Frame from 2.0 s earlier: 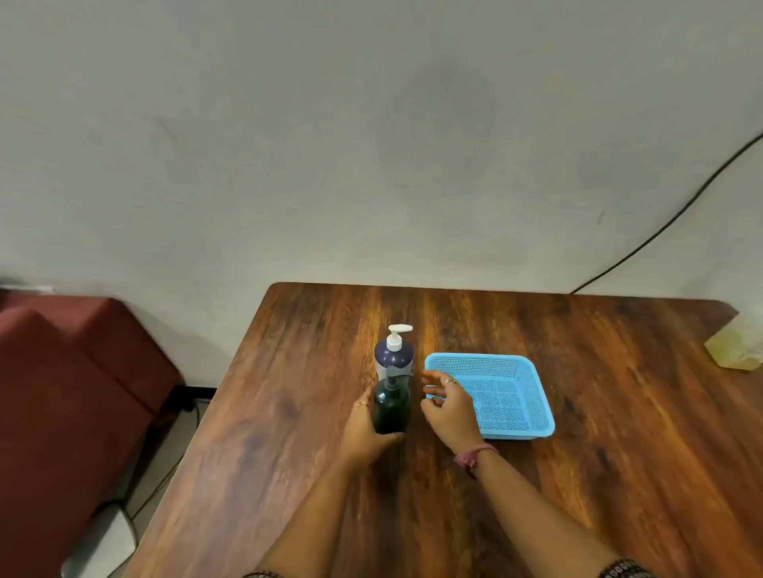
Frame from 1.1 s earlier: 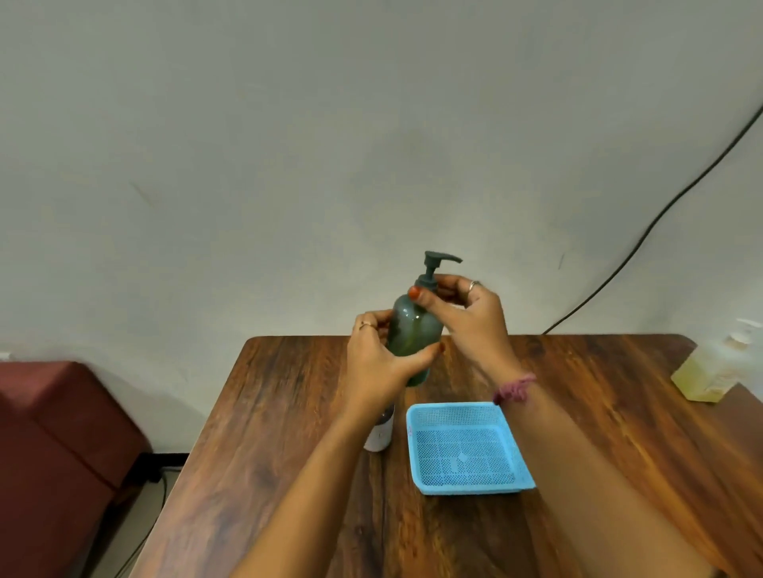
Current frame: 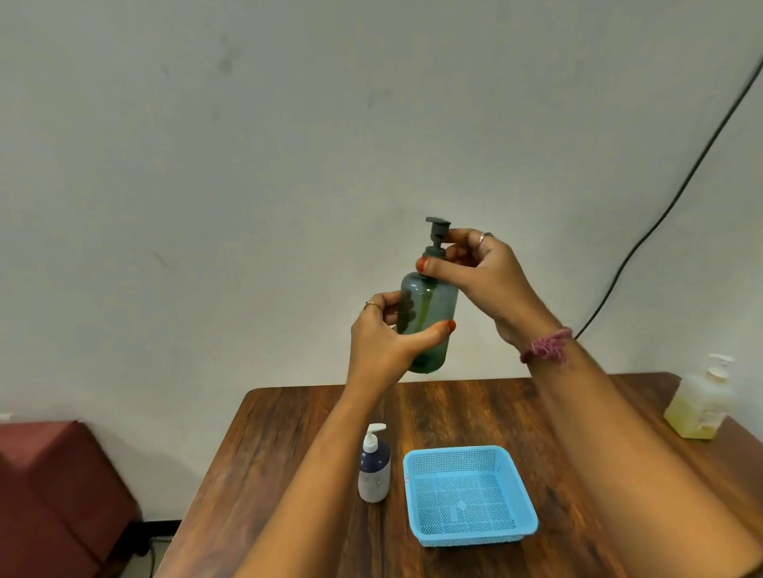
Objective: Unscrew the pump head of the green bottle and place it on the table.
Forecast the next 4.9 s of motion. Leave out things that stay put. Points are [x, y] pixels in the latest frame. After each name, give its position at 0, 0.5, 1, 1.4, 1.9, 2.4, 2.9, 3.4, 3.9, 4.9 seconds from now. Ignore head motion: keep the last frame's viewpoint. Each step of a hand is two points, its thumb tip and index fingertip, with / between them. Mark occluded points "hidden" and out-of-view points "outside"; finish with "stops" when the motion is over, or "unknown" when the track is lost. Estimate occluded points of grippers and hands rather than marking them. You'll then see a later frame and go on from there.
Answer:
green bottle: [426, 321] [430, 321] [432, 319] [430, 323] [429, 327] [429, 330] [419, 351] [407, 364] [403, 388] outside
dark green pump head with yellow tube: [434, 254] [438, 260] [439, 258] [439, 260] [439, 264] [443, 269] [467, 253] [480, 249] [499, 285] outside
left hand: [447, 323]/[407, 291] [450, 326]/[410, 289] [452, 323]/[411, 289] [452, 326]/[411, 293] [452, 332]/[412, 299] [451, 337]/[410, 303] [440, 364]/[400, 326] [430, 381]/[388, 342] [425, 405]/[387, 364] outside/[432, 571]
right hand: [423, 260]/[434, 236] [443, 241]/[447, 214] [430, 250]/[450, 224] [429, 256]/[456, 226] [430, 267]/[457, 230] [424, 275]/[437, 258] [456, 256]/[464, 240] [474, 243]/[480, 232] [498, 278]/[505, 269] outside

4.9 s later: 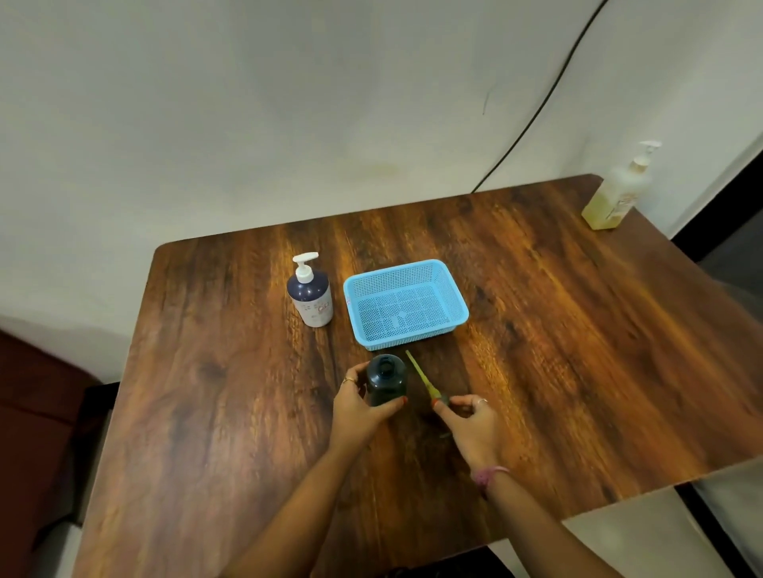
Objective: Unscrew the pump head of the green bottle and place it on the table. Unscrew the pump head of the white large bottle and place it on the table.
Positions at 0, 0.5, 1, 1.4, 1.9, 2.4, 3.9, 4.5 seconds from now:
large white bottle: [615, 198] [615, 198] [615, 198] [615, 198] [615, 198] [615, 198] [563, 182] [432, 187]
white pump head with tube: [641, 161] [641, 161] [641, 161] [641, 161] [641, 161] [651, 155] [589, 113] [446, 91]
left hand: [404, 402]/[377, 366] [408, 406]/[375, 368] [378, 348]/[360, 324] [421, 280]/[405, 265] [576, 227]/[549, 208] [636, 200]/[595, 170] [597, 173]/[549, 147] [455, 175]/[405, 134]
right hand: [436, 400]/[448, 399] [427, 409]/[440, 403] [466, 368]/[476, 369] [518, 302]/[526, 303] [650, 205]/[655, 205] [651, 157]/[660, 149] [583, 123]/[585, 110] [435, 102]/[427, 75]

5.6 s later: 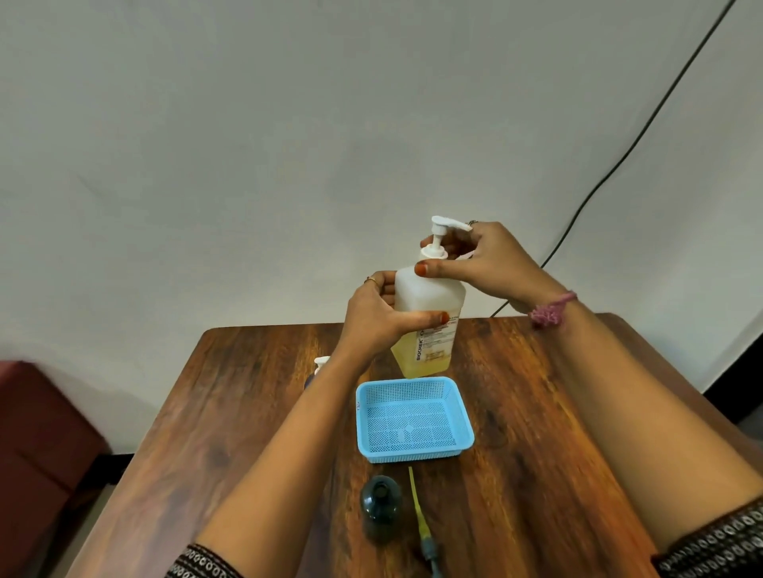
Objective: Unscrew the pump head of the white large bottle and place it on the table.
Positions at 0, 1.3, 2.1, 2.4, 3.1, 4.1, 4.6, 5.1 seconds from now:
large white bottle: [427, 321] [437, 323] [453, 343] [455, 356] [440, 370] [464, 402] [485, 470] [481, 484]
white pump head with tube: [435, 249] [446, 251] [472, 273] [495, 263] [523, 230] [615, 309] [576, 513] [549, 540]
left hand: [442, 314]/[405, 278] [455, 318]/[415, 282] [473, 340]/[431, 301] [477, 354]/[434, 313] [460, 371]/[420, 327] [487, 408]/[448, 362] [509, 487]/[472, 439] [498, 508]/[463, 454]
right hand: [419, 266]/[424, 245] [437, 252]/[457, 213] [447, 279]/[482, 233] [477, 264]/[513, 221] [520, 211]/[565, 177] [624, 298]/[672, 294] [566, 514]/[582, 511] [532, 549]/[542, 536]

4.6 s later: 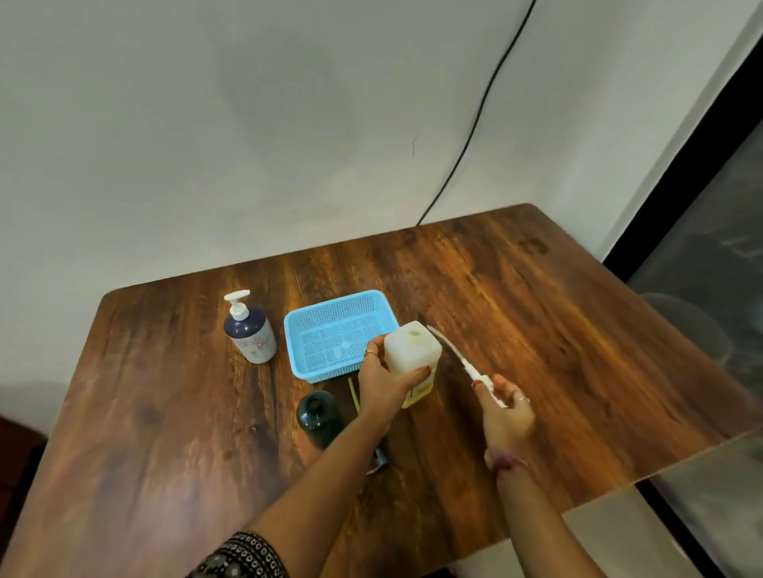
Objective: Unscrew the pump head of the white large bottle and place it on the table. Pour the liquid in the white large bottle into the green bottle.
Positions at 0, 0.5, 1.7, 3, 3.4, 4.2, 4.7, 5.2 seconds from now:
green bottle: [321, 418] [321, 418] [319, 408] [356, 143] [350, 132] [353, 124] stops
large white bottle: [411, 362] [410, 375] [407, 369] [421, 83] [414, 59] [423, 38] [428, 34] [427, 31]
white pump head with tube: [477, 375] [460, 405] [431, 346] stops
left hand: [430, 371]/[395, 338] [424, 391]/[391, 354] [337, 430]/[313, 384] [386, 150]/[330, 93] [382, 136]/[321, 80] [387, 128]/[322, 74] stops
right hand: [483, 381]/[497, 376] [460, 417]/[469, 404] [386, 381]/[421, 348] [401, 128]/[419, 43] [404, 108]/[409, 8] [416, 87]/outside [418, 83]/outside [417, 75]/outside

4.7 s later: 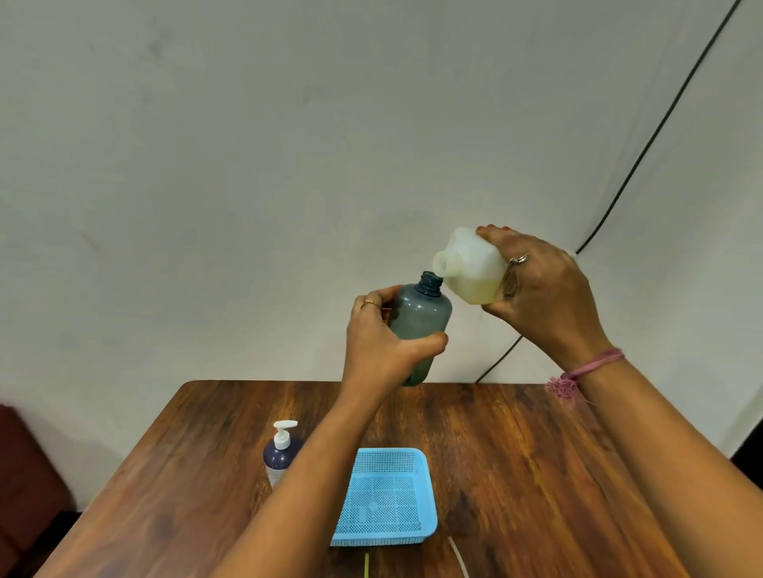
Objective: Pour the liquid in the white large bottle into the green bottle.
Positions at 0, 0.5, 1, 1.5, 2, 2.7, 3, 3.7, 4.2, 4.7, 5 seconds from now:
large white bottle: [491, 268] [490, 267] [492, 263] [495, 262] [496, 262] [499, 259] [500, 257] [502, 254] [504, 255] [510, 254] [512, 254]
right hand: [480, 298]/[487, 231] [480, 293]/[485, 230] [479, 291]/[483, 225] [481, 292]/[485, 225] [482, 292]/[485, 224] [486, 293]/[488, 221] [486, 293]/[488, 221] [488, 288]/[489, 218] [490, 288]/[492, 218] [497, 288]/[497, 218] [498, 285]/[499, 218]

